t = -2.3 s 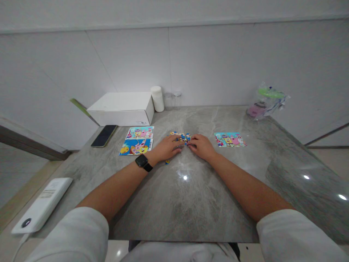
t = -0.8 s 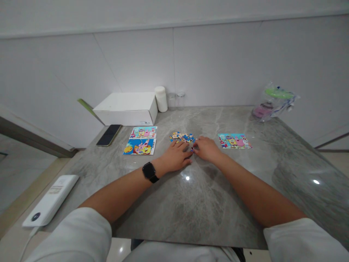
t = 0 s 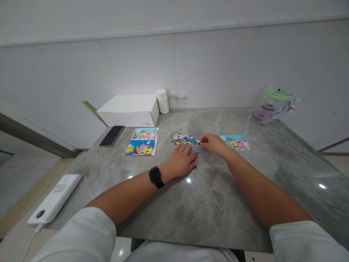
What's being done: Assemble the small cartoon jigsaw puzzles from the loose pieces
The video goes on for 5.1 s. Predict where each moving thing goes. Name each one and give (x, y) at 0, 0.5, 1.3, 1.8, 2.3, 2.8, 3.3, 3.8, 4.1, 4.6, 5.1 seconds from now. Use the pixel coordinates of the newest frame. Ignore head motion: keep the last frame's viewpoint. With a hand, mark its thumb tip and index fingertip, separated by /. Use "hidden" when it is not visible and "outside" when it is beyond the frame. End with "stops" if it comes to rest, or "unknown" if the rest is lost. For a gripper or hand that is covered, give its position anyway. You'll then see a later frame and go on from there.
blue puzzle piece: hidden hidden hidden hidden hidden (199, 141) (185, 146) (177, 155) stops
left hand: (197, 165)/(197, 157) (193, 154)/(194, 148) (181, 145)/(184, 139) (166, 150)/(169, 145) (174, 161)/(176, 162) (173, 160)/(175, 160) (173, 153)/(174, 152) (176, 155)/(176, 157) stops
right hand: (201, 145)/(200, 144) (198, 143)/(196, 140) (201, 137)/(199, 136) (194, 149)/(190, 149) (199, 141)/(198, 140) (201, 143)/(199, 142) (184, 149)/(187, 147) (179, 157)/(180, 153) (179, 156)/(178, 152) (179, 157)/(179, 152) (178, 160)/(176, 153)

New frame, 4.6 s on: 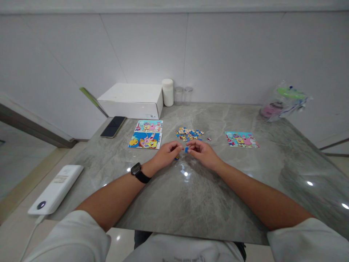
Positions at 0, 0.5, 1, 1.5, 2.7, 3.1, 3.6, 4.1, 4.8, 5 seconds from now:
blue puzzle piece: (186, 150) (185, 148) (185, 151) (185, 150) (178, 144) stops
left hand: (183, 148)/(183, 151) (184, 150)/(182, 153) (183, 151)/(181, 154) (183, 153)/(182, 154) (177, 146)/(177, 142) (166, 144)/(160, 136) (167, 145)/(161, 140) (179, 148)/(181, 139) (181, 135)/(182, 136) (179, 138)/(183, 136)
right hand: (186, 152)/(186, 146) (185, 154)/(183, 147) (188, 153)/(186, 152) (189, 152)/(187, 151) (191, 149)/(187, 144) (190, 150)/(187, 143) (190, 150)/(188, 144) (191, 149)/(188, 142) (197, 132)/(196, 131) (194, 135)/(194, 133)

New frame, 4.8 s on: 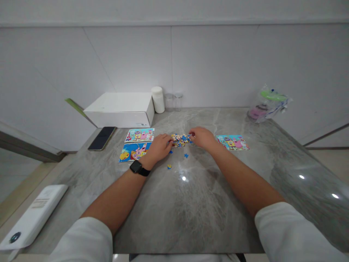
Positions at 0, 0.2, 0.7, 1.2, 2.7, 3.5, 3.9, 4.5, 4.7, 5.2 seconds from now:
pink and yellow puzzle piece: hidden hidden hidden hidden (173, 134) (181, 137) (181, 139) (183, 137) (184, 143) (189, 166)
left hand: (173, 143)/(174, 143) (171, 146)/(175, 143) (173, 148)/(177, 145) (173, 144)/(176, 140) (172, 134)/(172, 138) (178, 138)/(178, 140) (181, 141)/(181, 144) (180, 139)/(181, 144) (175, 134)/(177, 138) (172, 132)/(174, 136)
right hand: (189, 138)/(189, 137) (187, 141)/(187, 139) (195, 136)/(192, 135) (181, 142)/(178, 139) (183, 139)/(179, 136) (182, 136)/(183, 138) (183, 135)/(183, 138) (184, 136)/(184, 138) (185, 143)/(185, 145) (189, 165)/(188, 167)

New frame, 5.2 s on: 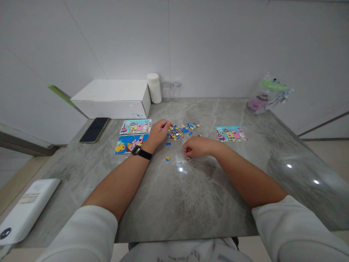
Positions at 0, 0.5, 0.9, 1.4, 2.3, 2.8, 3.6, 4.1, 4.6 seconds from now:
blue puzzle piece: (168, 143) (168, 143) (168, 143) (168, 143) (168, 143) (168, 143) (170, 143) (171, 142) (183, 137)
left hand: (170, 123)/(172, 127) (171, 124)/(173, 128) (168, 122)/(171, 126) (168, 122)/(171, 126) (172, 124)/(174, 129) (172, 124)/(175, 129) (167, 143)/(168, 141) (168, 144)/(171, 143) (181, 138)/(183, 134)
right hand: (188, 157)/(187, 158) (188, 149)/(189, 148) (186, 150)/(186, 146) (191, 146)/(188, 142) (190, 145)/(187, 145) (191, 144)/(188, 143) (191, 143)/(188, 143) (191, 143)/(187, 143) (184, 140)/(182, 136)

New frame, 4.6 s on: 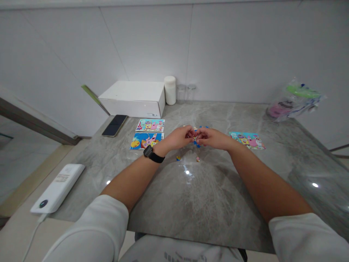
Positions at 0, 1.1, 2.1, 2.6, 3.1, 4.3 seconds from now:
blue puzzle piece: (198, 146) (198, 146) (198, 146) (209, 146) stops
blue puzzle piece: (195, 139) (197, 137) (198, 145) hidden hidden (199, 146)
left hand: (193, 140)/(195, 136) (196, 138)/(195, 134) (194, 145)/(198, 147) (194, 147)/(200, 149) (194, 147)/(202, 150) (170, 112)/(169, 122)
right hand: (196, 142)/(194, 138) (199, 140)/(196, 138) (209, 145)/(206, 146) (210, 145)/(208, 146) (209, 145)/(209, 144) (212, 140)/(212, 139)

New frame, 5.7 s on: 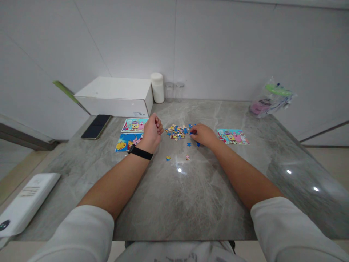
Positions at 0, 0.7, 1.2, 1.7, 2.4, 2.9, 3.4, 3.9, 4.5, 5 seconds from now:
blue puzzle piece: (190, 132) (193, 139) (191, 144) (192, 144) (192, 144) (194, 142) (194, 142) stops
left hand: (157, 113)/(156, 121) (184, 131)/(183, 132) (183, 146)/(189, 147) unknown
right hand: (191, 135)/(191, 133) (196, 138)/(193, 138) (194, 143)/(191, 143) (194, 143)/(192, 143) (193, 142)/(192, 143) (197, 141)/(193, 141) (196, 143)/(195, 143) (195, 143)/(194, 143) (200, 146)/(197, 144) (200, 146)/(196, 144)

